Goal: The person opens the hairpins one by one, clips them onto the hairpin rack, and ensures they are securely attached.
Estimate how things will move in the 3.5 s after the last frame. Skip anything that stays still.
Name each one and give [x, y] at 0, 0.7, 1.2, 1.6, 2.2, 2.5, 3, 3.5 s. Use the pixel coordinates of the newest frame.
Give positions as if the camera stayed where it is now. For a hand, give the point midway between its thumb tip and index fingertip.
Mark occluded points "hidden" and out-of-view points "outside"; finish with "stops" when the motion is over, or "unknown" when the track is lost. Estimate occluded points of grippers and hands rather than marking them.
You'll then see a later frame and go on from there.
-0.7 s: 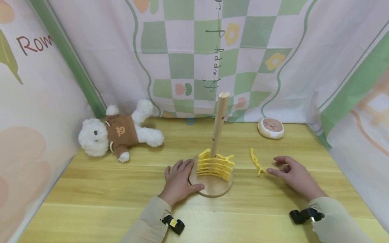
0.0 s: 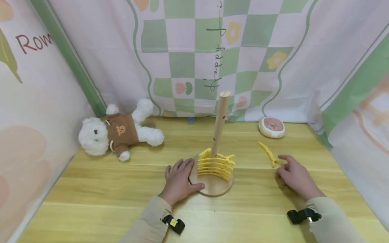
yellow hairpin: [270, 155] [267, 157] [257, 151] [250, 148] [236, 152] [231, 153] [225, 152] hidden
right hand: [285, 161] [283, 162] [277, 156] [272, 157] [258, 160] [252, 161] [246, 158] unknown

